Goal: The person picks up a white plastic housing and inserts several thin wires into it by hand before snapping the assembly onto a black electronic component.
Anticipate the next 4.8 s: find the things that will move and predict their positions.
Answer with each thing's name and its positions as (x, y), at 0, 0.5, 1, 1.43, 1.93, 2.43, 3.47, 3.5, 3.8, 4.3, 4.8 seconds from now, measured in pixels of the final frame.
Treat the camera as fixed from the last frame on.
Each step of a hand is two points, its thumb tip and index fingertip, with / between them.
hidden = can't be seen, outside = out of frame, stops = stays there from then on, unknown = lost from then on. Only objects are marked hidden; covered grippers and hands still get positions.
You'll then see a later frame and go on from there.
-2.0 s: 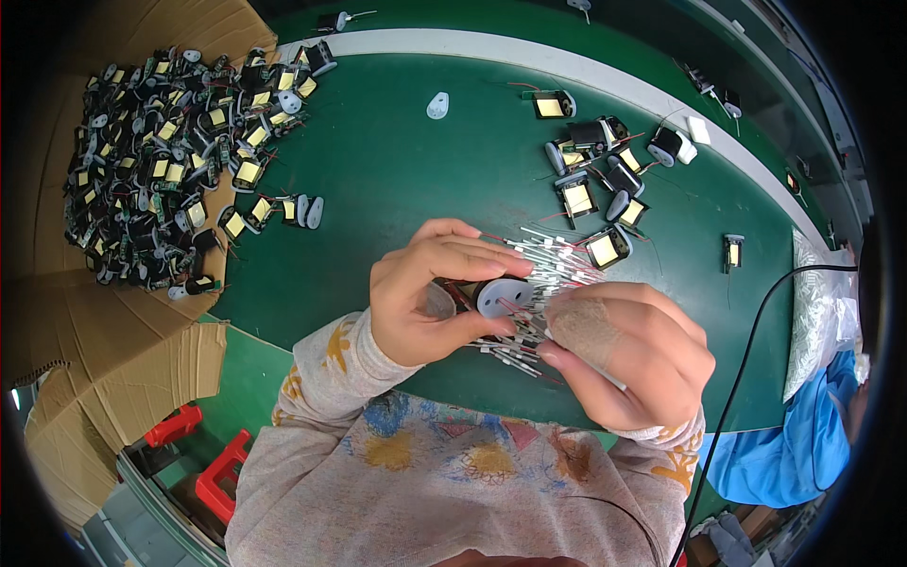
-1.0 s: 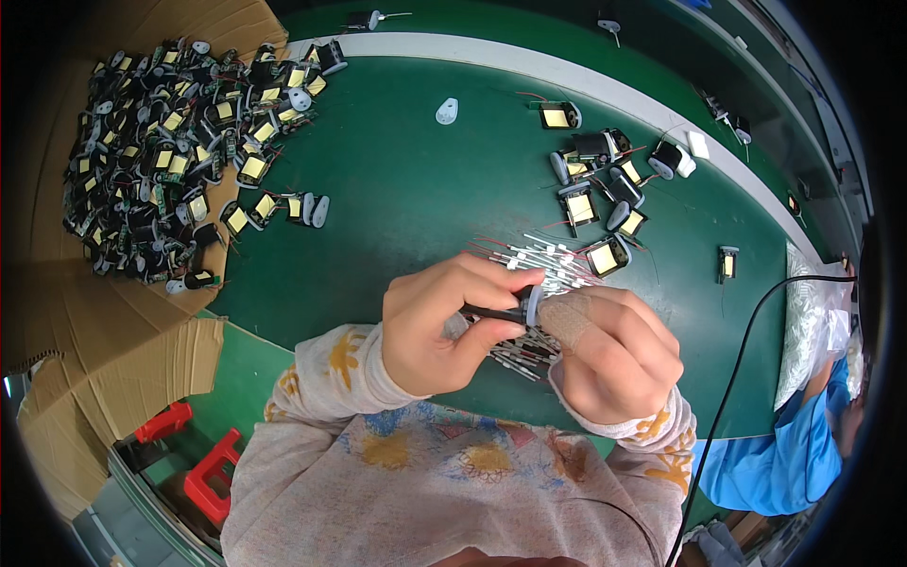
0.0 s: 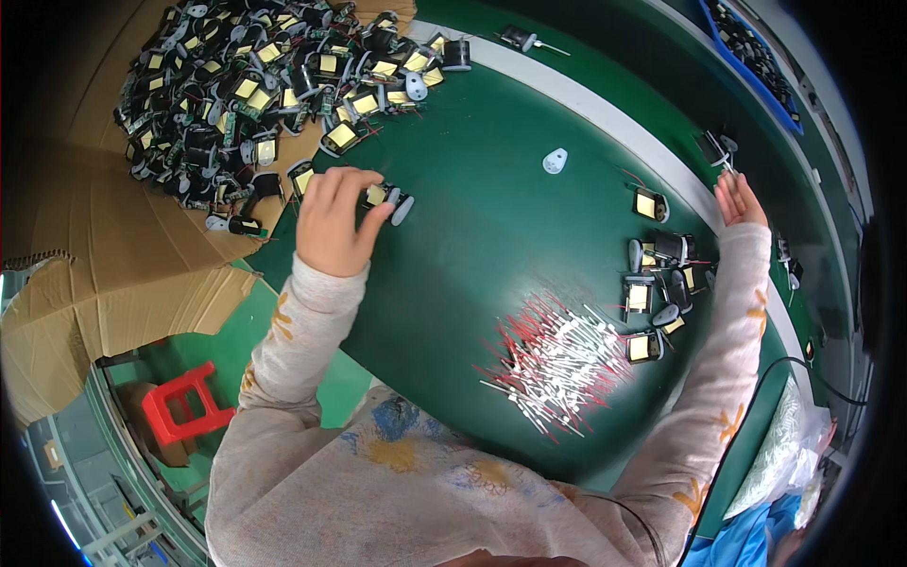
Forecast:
black battery module with grey cap: (713, 147) (794, 263) stops
white wired stem with red leads: (728, 169) (795, 292) stops
black battery module with grey cap: (398, 208) (416, 176) (574, 284) (580, 337) (567, 364) (569, 369) (572, 378) (572, 379) (577, 365) (589, 375) (592, 386)
white wired stem with red leads: hidden hidden (593, 338) (659, 397) (674, 388) (669, 400) (669, 403) (668, 402) (711, 413) (672, 449) (679, 457)
left hand: (384, 206)/(376, 177) (429, 192)/(430, 159) (574, 299)/(607, 256) (581, 362)/(595, 317) (566, 397)/(585, 367) (563, 406)/(586, 373) (563, 415)/(586, 375) (562, 416)/(585, 375) (572, 403)/(592, 364) (567, 412)/(592, 344) (555, 409)/(590, 357)
right hand: (739, 175)/(731, 173) (709, 292)/(718, 265) (597, 325)/(598, 318) (629, 373)/(644, 297) (647, 353)/(687, 301) (631, 364)/(671, 301) (613, 376)/(638, 351) (612, 378)/(637, 352) (684, 385)/(697, 373) (607, 434)/(642, 422) (607, 438)/(644, 423)

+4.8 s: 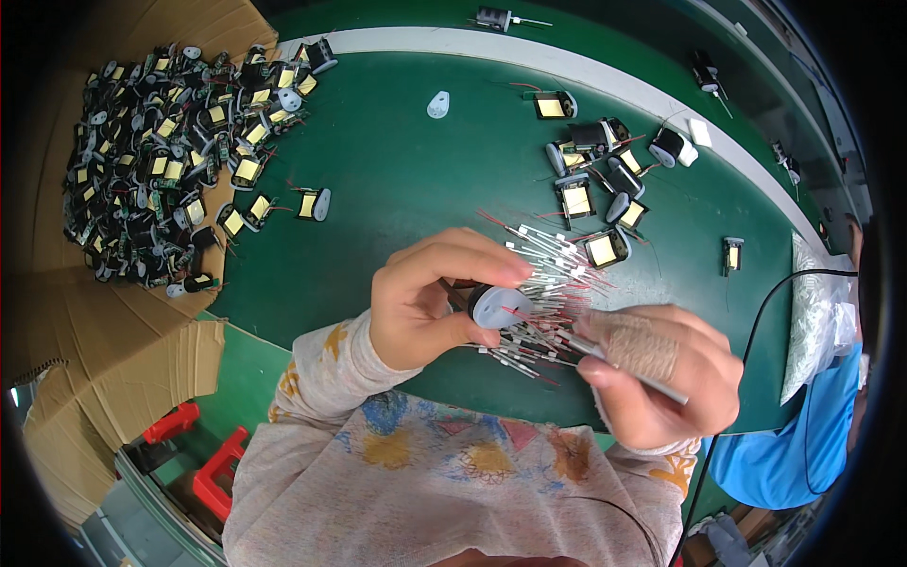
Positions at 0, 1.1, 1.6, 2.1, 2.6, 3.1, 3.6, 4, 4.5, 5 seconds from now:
black battery module with grey cap: (492, 305) (504, 309) (498, 308) (483, 331) (384, 291) (595, 13) (607, 33) stops
white wired stem with red leads: (612, 361) (591, 383) (564, 321) (527, 339) (464, 282) (623, 29) (628, 55) stops
black battery module with grey cap: (313, 204) (313, 204) (313, 204) (313, 204) (313, 204) (311, 207) (393, 187) (442, 177) (446, 203) (463, 237)
left hand: (505, 349)/(512, 278) (510, 342)/(494, 284) (512, 343)/(483, 282) (508, 334)/(488, 310) (512, 275)/(495, 252) (337, 216)/(308, 187) (414, 200)/(412, 174) (457, 196)/(447, 151) (458, 232)/(457, 183) (465, 261)/(474, 220)
right hand: (568, 364)/(599, 331) (552, 370)/(573, 354) (558, 325)/(562, 300) (573, 362)/(552, 319) (564, 261)/(555, 246) (647, 35)/(638, 34) (542, 234)/(528, 206) (545, 230)/(523, 203) (538, 232)/(518, 204) (542, 243)/(536, 192)

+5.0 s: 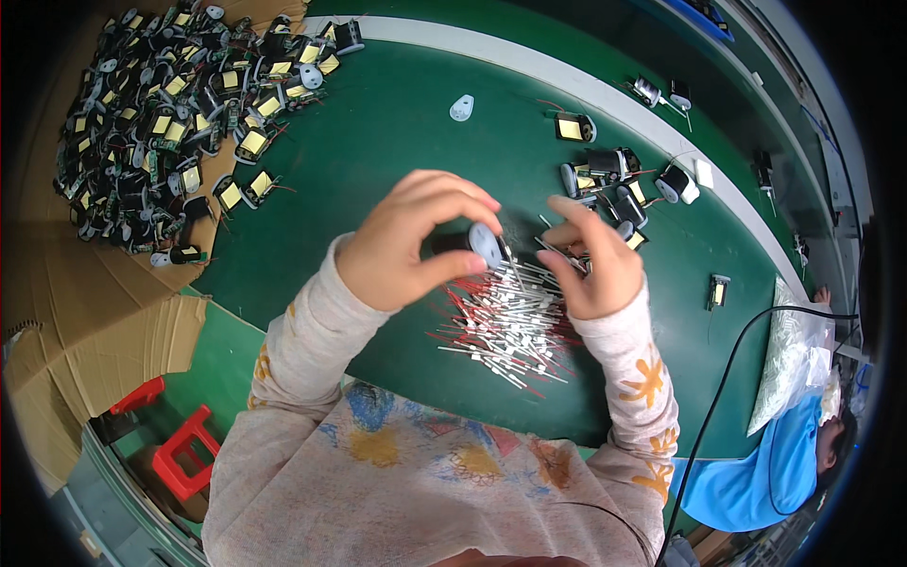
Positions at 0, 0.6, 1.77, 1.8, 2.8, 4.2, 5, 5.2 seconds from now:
black battery module with grey cap: (479, 245) (484, 291) (531, 308) (532, 311) (525, 310) (522, 306) (520, 276) (542, 214)
white wired stem with red leads: (561, 255) (556, 281) (647, 362) (645, 362) (594, 399) (561, 312) (574, 279) (591, 215)
left hand: (476, 269)/(490, 229) (493, 323)/(508, 279) (530, 336)/(540, 285) (531, 336)/(540, 287) (520, 315)/(534, 291) (527, 325)/(516, 304) (531, 293)/(516, 267) (550, 229)/(546, 196)
right hand: (548, 259)/(552, 211) (581, 297)/(573, 234) (612, 358)/(639, 338) (600, 365)/(630, 345) (562, 386)/(590, 372) (576, 346)/(578, 312) (569, 294)/(570, 269) (598, 217)/(590, 200)

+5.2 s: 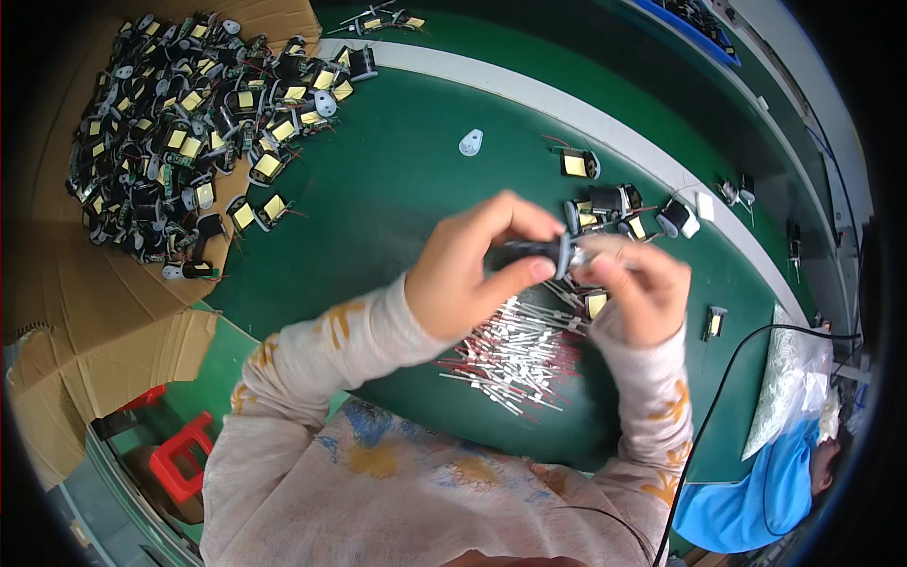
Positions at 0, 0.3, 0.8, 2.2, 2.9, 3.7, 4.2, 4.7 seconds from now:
black battery module with grey cap: (539, 257) (651, 101) (743, 207) stops
white wired stem with red leads: (585, 258) (670, 121) (661, 151) (661, 151) (661, 151) hidden hidden hidden
black battery module with grey cap: (580, 164) (582, 167) (541, 154) (494, 340) (523, 336) (524, 336) (534, 351) (537, 350)
white wired stem with red leads: hidden hidden hidden (573, 335) (634, 356) (657, 375) (658, 385) (653, 398)
left hand: (546, 270)/(544, 238) (577, 172)/(584, 154) (537, 161)/(553, 133) (491, 386)/(516, 338) (522, 395)/(543, 335) (528, 363)/(533, 309) (530, 376)/(538, 329) (530, 368)/(536, 326)
right hand: (593, 258)/(586, 241) (679, 116)/(672, 116) (582, 296)/(581, 276) (594, 357)/(585, 308) (607, 349)/(628, 334) (605, 373)/(634, 357) (599, 394)/(630, 368) (588, 398)/(617, 381)

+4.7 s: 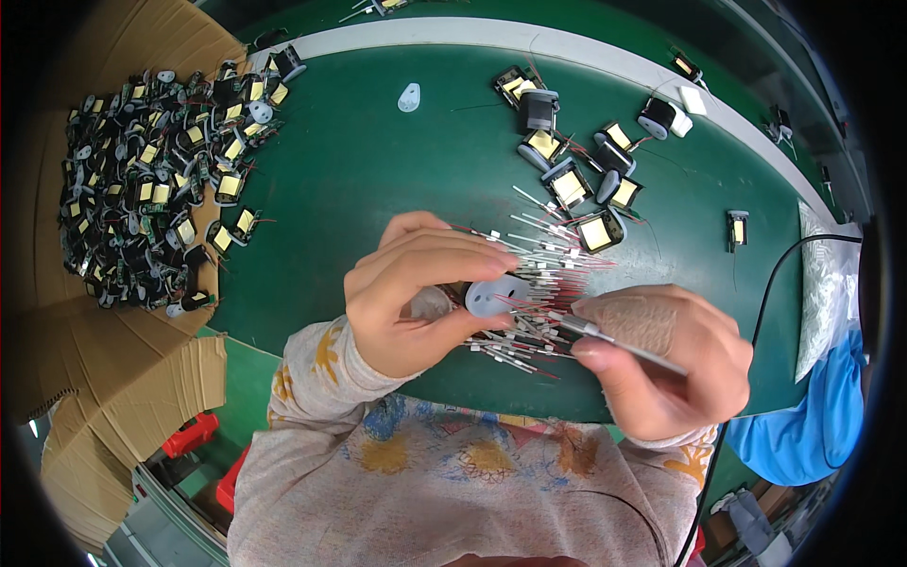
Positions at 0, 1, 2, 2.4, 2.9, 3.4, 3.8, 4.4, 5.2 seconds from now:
black battery module with grey cap: (489, 295) (482, 294) (475, 306) (473, 276) (482, 123) (595, 19) outside stops
white wired stem with red leads: (612, 340) (574, 350) (524, 314) (518, 280) (542, 76) (623, 16) outside stops
black battery module with grey cap: (541, 147) (541, 147) (541, 147) (541, 147) (541, 147) (540, 145) (514, 157) (441, 185) (512, 318)
white wired stem with red leads: hidden hidden hidden hidden hidden hidden hidden (532, 240) (582, 243)
left hand: (512, 319)/(497, 268) (510, 310)/(472, 261) (502, 325)/(478, 298) (513, 293)/(487, 263) (510, 154)/(490, 131) (518, 139)/(523, 102) (505, 169)/(506, 144) (446, 202)/(447, 163) (496, 360)/(538, 312)
right hand: (575, 345)/(608, 317) (539, 352)/(573, 325) (558, 321)/(550, 300) (543, 283)/(549, 267) (553, 138)/(553, 119) (630, 18)/(627, 20) (613, 153)/(604, 116) (552, 244)/(541, 194) (565, 291)/(557, 227)

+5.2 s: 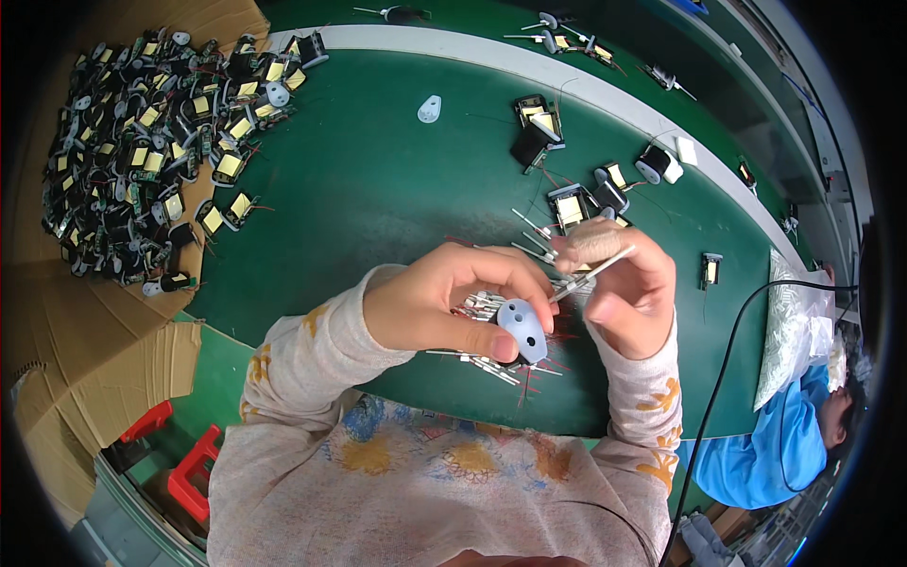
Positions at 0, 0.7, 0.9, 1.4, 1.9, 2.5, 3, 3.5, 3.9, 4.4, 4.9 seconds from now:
black battery module with grey cap: (519, 332) (514, 290) (516, 299) (516, 301) (513, 296) (509, 289) (507, 284) (506, 283) (508, 286) (492, 297) (498, 321)
white wired stem with red leads: (592, 272) (653, 331) (628, 339) (627, 321) (619, 335) (596, 359) (585, 350) (584, 344) (589, 331) (546, 314) (538, 327)
left hand: (512, 368)/(546, 328) (524, 323)/(525, 261) (528, 333)/(532, 275) (529, 322)/(525, 275) (526, 311)/(529, 267) (522, 300)/(524, 259) (515, 292)/(514, 254) (510, 288)/(512, 253) (515, 292)/(521, 259) (522, 337)/(485, 289) (518, 341)/(494, 317)
right hand: (573, 311)/(573, 256) (609, 326)/(637, 309) (586, 344)/(614, 318) (591, 323)/(619, 298) (581, 334)/(609, 309) (565, 347)/(594, 323) (557, 335)/(592, 319) (552, 335)/(586, 316) (558, 329)/(590, 315) (554, 334)/(569, 315) (566, 356)/(561, 317)

